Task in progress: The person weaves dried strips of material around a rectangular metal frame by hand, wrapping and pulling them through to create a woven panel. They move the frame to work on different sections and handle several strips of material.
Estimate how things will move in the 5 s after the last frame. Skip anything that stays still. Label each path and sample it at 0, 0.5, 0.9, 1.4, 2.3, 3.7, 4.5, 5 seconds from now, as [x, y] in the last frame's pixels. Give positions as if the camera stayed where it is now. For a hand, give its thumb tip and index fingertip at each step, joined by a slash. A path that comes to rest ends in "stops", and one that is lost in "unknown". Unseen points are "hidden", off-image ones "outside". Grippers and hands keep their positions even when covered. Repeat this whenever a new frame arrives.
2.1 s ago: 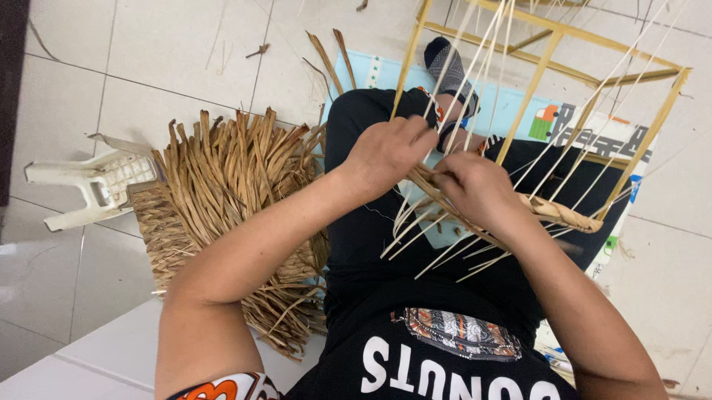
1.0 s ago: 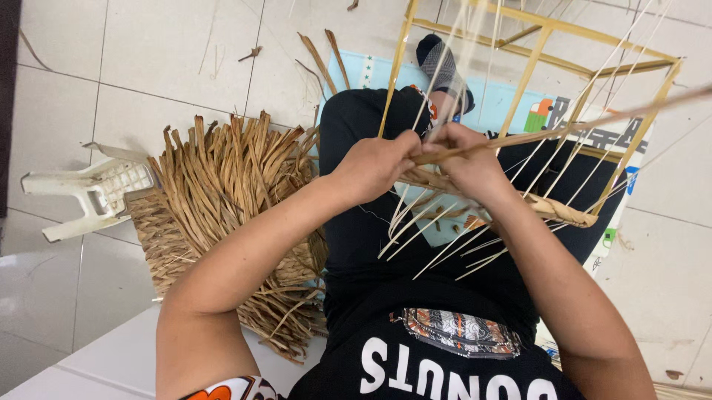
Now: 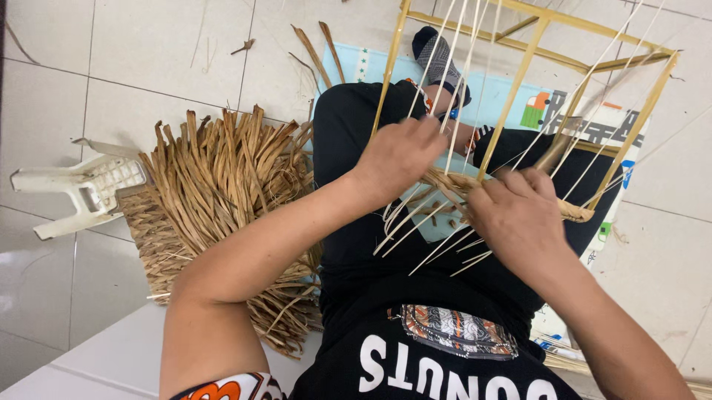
yellow metal frame with woven edge: [514, 102] [516, 100] [515, 103] [516, 105] [485, 100] [485, 100] [505, 109] [506, 106]
dried brown weaving strip: [562, 139] [577, 121] [577, 121] [464, 216] [504, 218] [504, 218] hidden hidden
dried brown weaving strip: [462, 202] [478, 164] [530, 170] [517, 169] [470, 264] stops
long dried brown strip: hidden hidden hidden hidden hidden [461, 178] [515, 208] [407, 276]
left hand: [423, 150]/[424, 140] [423, 166]/[430, 161] [424, 171]/[424, 164] [426, 166]/[429, 162] [237, 121]/[231, 113] [320, 139]/[320, 129] [426, 163]/[427, 148] [408, 178]/[412, 177]
right hand: [472, 211]/[484, 207] [491, 173]/[488, 160] [438, 167]/[433, 155] [473, 177]/[477, 156] [564, 249]/[572, 225] [605, 226]/[604, 226] [455, 188]/[458, 180] [418, 177]/[427, 169]

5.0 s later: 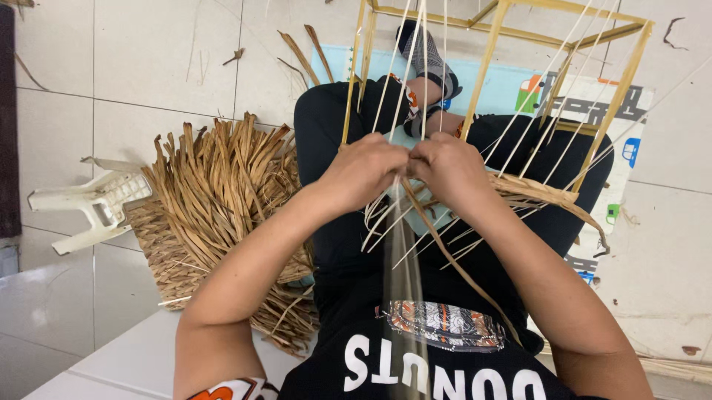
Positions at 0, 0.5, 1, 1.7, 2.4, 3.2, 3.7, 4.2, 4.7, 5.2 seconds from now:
dried brown weaving strip: [458, 267] [431, 203] [514, 156] [485, 182] [588, 136] [546, 134] [571, 178] [582, 167] [571, 179] [563, 189]
long dried brown strip: [403, 267] [525, 197] [478, 209] [466, 197] [579, 183] [568, 184] [541, 192] [492, 193] [558, 192] [585, 139]
left hand: [396, 170]/[399, 169] [414, 161]/[417, 156] [421, 168]/[417, 160] [428, 156]/[422, 155] [440, 164]/[440, 155] [445, 162]/[445, 151] [443, 155]/[435, 156] [451, 157]/[450, 157] [450, 164]/[456, 160] [459, 166]/[451, 160]
right hand: [407, 168]/[415, 160] [435, 206]/[443, 191] [434, 156]/[425, 136] [467, 178]/[473, 167] [475, 164]/[479, 159] [583, 190]/[581, 160] [478, 183]/[487, 173] [473, 194]/[486, 181] [479, 175]/[490, 166] [586, 188]/[611, 168]

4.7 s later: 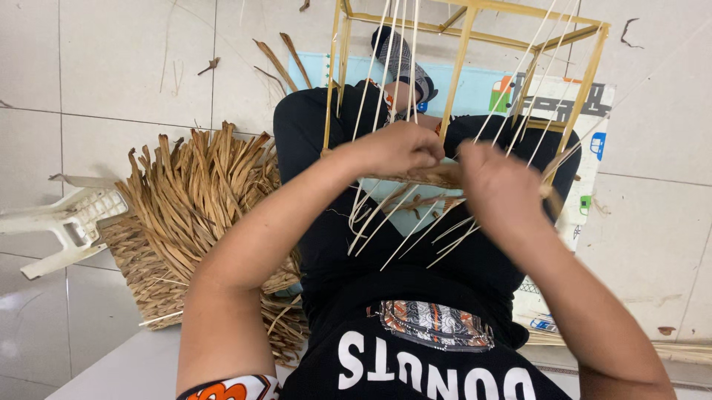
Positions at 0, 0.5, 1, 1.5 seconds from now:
dried brown weaving strip: [546, 174] [539, 184] [476, 206] hidden
long dried brown strip: [534, 187] [557, 134] [496, 119] [453, 88]
right hand: [460, 173]/[469, 164] [560, 182]/[582, 162] [451, 162]/[450, 163] [447, 122]/[450, 120]

